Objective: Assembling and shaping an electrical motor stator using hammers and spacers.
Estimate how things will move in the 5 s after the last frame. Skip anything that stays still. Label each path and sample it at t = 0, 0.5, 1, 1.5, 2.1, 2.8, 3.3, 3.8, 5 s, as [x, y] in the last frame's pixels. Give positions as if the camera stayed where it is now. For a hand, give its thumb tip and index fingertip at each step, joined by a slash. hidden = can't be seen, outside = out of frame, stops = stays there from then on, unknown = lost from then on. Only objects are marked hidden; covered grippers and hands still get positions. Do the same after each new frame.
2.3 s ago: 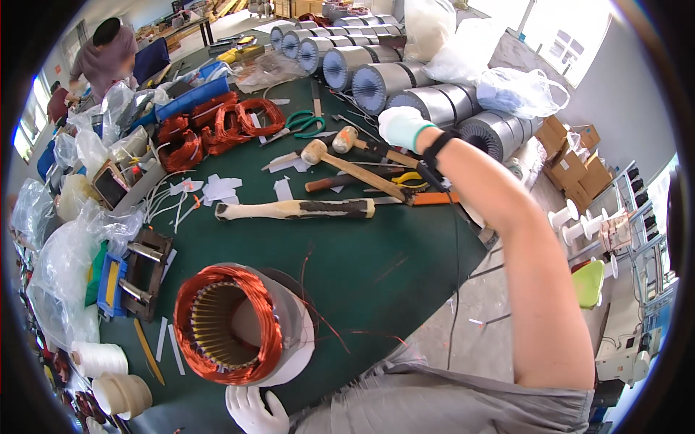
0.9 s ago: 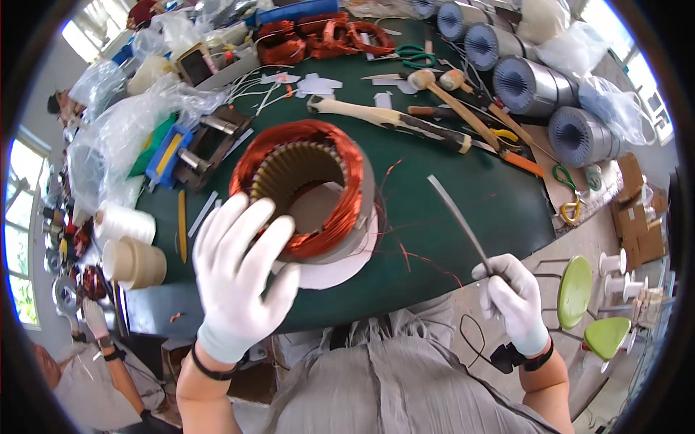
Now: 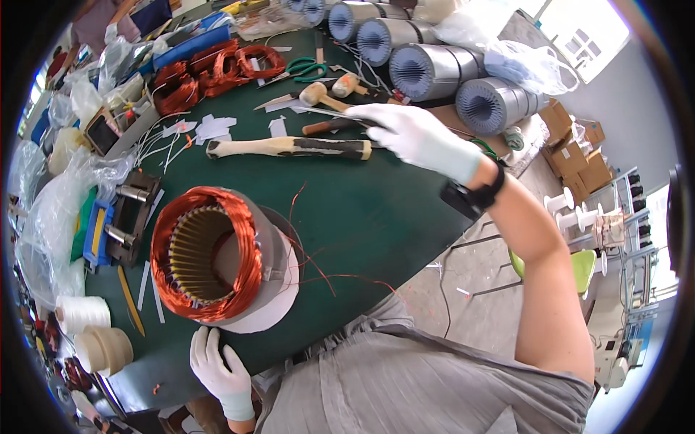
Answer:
long flat metal rod: [342, 116] [356, 94] [364, 80] [379, 88] [396, 98] [355, 74] [356, 74] [311, 62] [340, 278]
white insulation paper strip: hidden hidden hidden hidden hidden hidden hidden [301, 79] [313, 321]
left hand: [224, 350]/[213, 332] [221, 351]/[210, 335] [222, 351]/[211, 336] [225, 353]/[213, 336] [223, 350]/[214, 335] [227, 355]/[219, 343] [227, 349]/[218, 347] [227, 353]/[217, 339] [299, 315]/[296, 297]
right hand: [375, 132]/[356, 115] [410, 118]/[398, 113] [384, 106]/[383, 104] [396, 51]/[374, 35] [406, 108]/[415, 111] [336, 77]/[337, 74] [328, 87]/[331, 78] [315, 78]/[313, 72] [335, 333]/[344, 335]

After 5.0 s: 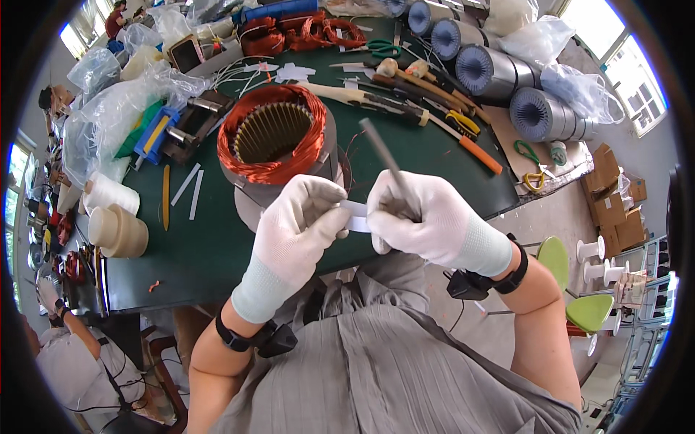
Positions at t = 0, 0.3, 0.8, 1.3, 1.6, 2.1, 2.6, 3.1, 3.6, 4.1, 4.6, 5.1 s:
long flat metal rod: [393, 168] [401, 178] [364, 243] [458, 85] [453, 91] [456, 97] [458, 99] [461, 111] [516, 131] [340, 164] [373, 162] [389, 181]
white insulation paper strip: [354, 215] [364, 222] [357, 238] [353, 248] [354, 256] [357, 254] [358, 253] [356, 252] [302, 269] [313, 269] [329, 269] [331, 215]
white insulation paper strip: hidden hidden hidden [462, 98] [462, 98] [468, 111] [465, 106] [466, 124] [502, 144] [286, 205] [311, 220] [331, 212]
orange-handled flat blade: [465, 142] [465, 142] [465, 142] [465, 142] [437, 186] [442, 179] stops
left hand: [341, 209]/[343, 197] [354, 224]/[358, 206] [345, 238]/[344, 234] [339, 249]/[342, 244] [338, 259]/[345, 250] [337, 262]/[350, 250] [343, 258]/[349, 253] [339, 255]/[346, 251] [281, 282]/[290, 275] [290, 264]/[294, 247] [327, 267]/[324, 253] [323, 240]/[317, 233]
right hand: [373, 224]/[381, 230] [374, 221]/[374, 225] [385, 239]/[367, 219] [472, 110]/[468, 114] [457, 109]/[457, 107] [463, 117]/[466, 115] [463, 120]/[467, 113] [472, 133]/[473, 128] [512, 154]/[512, 158] [301, 206]/[301, 224] [316, 210]/[308, 214] [326, 219]/[322, 218]

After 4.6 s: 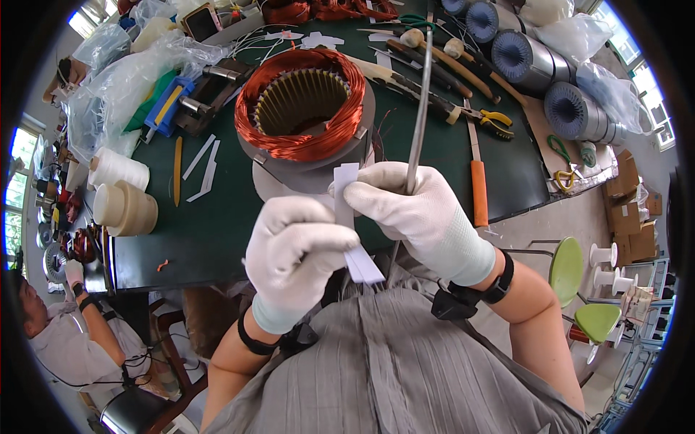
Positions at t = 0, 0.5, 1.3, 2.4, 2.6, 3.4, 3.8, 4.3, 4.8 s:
long flat metal rod: [417, 141] [434, 165] [439, 173] [428, 170] [432, 163] [386, 136] [464, 199] [487, 125] [432, 91]
white insulation paper strip: [358, 260] [364, 198] [349, 218] [323, 72] [330, 75] [310, 74] [296, 190] [361, 227] [374, 224]
white insulation paper strip: [346, 206] [368, 196] [355, 216] [320, 78] [333, 83] [311, 85] [362, 90] [394, 111] [414, 113]
left hand: [356, 256]/[355, 242] [353, 225]/[347, 217] [371, 232]/[356, 208] [316, 75]/[312, 75] [313, 72]/[313, 71] [289, 72]/[301, 67] [285, 194]/[275, 182] [353, 238]/[350, 217] [356, 228]/[361, 214]
right hand: [349, 192]/[338, 195] [359, 203]/[354, 200] [380, 216]/[367, 211] [485, 205]/[456, 163] [480, 193]/[458, 161] [423, 147]/[413, 146] [490, 230]/[475, 230] [478, 166]/[472, 168] [431, 132]/[433, 135]

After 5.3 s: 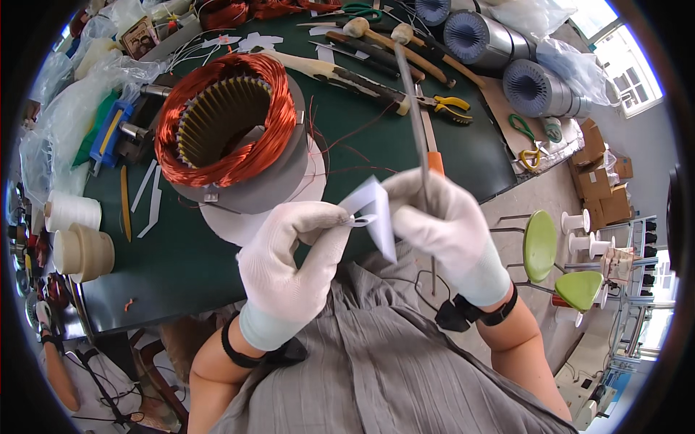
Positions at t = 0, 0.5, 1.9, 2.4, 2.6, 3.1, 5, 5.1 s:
long flat metal rod: [419, 146] [411, 135] [347, 208] [336, 167] [367, 180] [348, 174] [378, 223] [370, 230]
white insulation paper strip: [361, 220] [347, 207] [254, 190] [306, 146] [315, 147] [319, 150] [239, 211] [241, 212]
white insulation paper strip: [376, 208] [339, 233] [252, 190] [300, 141] [306, 138] [306, 136] [239, 211] [241, 211]
left hand: [337, 227]/[335, 214] [338, 228]/[340, 218] [224, 208]/[226, 195] [277, 191]/[288, 172] [281, 184]/[295, 170] [286, 190]/[299, 174] [210, 220]/[219, 203] [214, 219]/[224, 203]
right hand: [383, 212]/[378, 190] [360, 202]/[356, 195] [391, 233]/[361, 206] [431, 211]/[372, 169] [443, 219]/[397, 177] [421, 200]/[372, 167] [425, 247]/[404, 220] [422, 249]/[401, 221]

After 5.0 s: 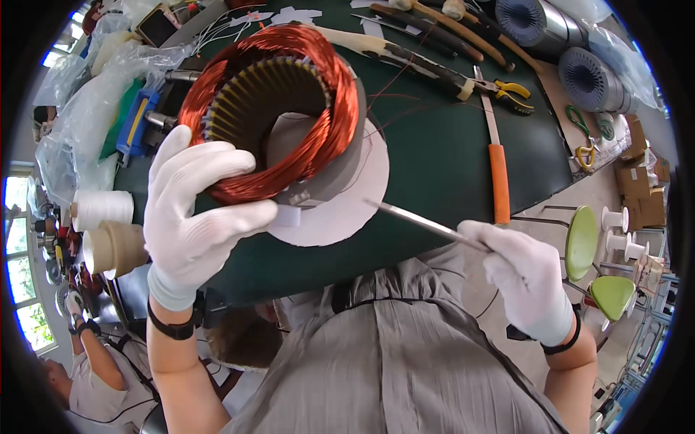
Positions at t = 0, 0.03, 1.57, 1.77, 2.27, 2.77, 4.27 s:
motor stator with copper windings: [277, 114] [273, 117] [310, 146] [299, 168] [266, 111] [265, 122] [274, 110]
long flat metal rod: [440, 229] [430, 237] [430, 199] [418, 202] [386, 210] [454, 215] [448, 163]
white insulation paper strip: [286, 216] [288, 217] hidden hidden [361, 161] [348, 180] [389, 136]
white insulation paper strip: [286, 216] [288, 217] hidden hidden [361, 161] [348, 180] [389, 136]
left hand: [251, 225]/[262, 210] [256, 224]/[268, 210] [294, 56]/[322, 41] [283, 59]/[318, 45] [327, 187]/[342, 170] [314, 229]/[329, 215] [351, 172]/[364, 159]
right hand: [486, 260]/[468, 230] [483, 262]/[465, 232] [450, 222]/[434, 205] [411, 249]/[394, 240] [403, 242]/[392, 235] [475, 257]/[447, 253] [537, 240]/[492, 184]

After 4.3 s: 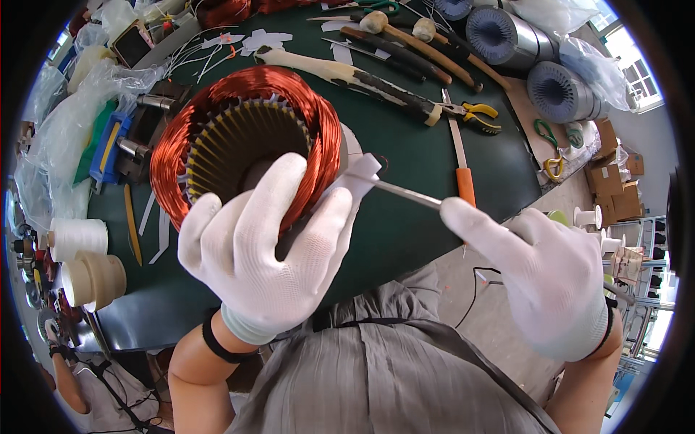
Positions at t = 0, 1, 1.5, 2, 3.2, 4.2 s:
motor stator with copper windings: [248, 150] [255, 173] [249, 173] [240, 184] [251, 162] [273, 183]
long flat metal rod: [418, 197] [389, 229] [367, 217] [345, 176] [384, 212] [406, 223]
white insulation paper strip: [361, 174] [302, 134] [285, 131] [222, 81] [350, 204] hidden
white insulation paper strip: [361, 174] [302, 134] [285, 131] [222, 81] [350, 204] hidden
left hand: [324, 209]/[337, 199] [260, 119]/[254, 114] [240, 125]/[241, 122] [187, 93]/[186, 77] [323, 217]/[320, 238] [257, 96]/[289, 72]
right hand: [506, 265]/[461, 217] [453, 271]/[406, 229] [403, 242]/[373, 208] [419, 216]/[376, 183] [483, 260]/[431, 219] [419, 232]/[395, 212]

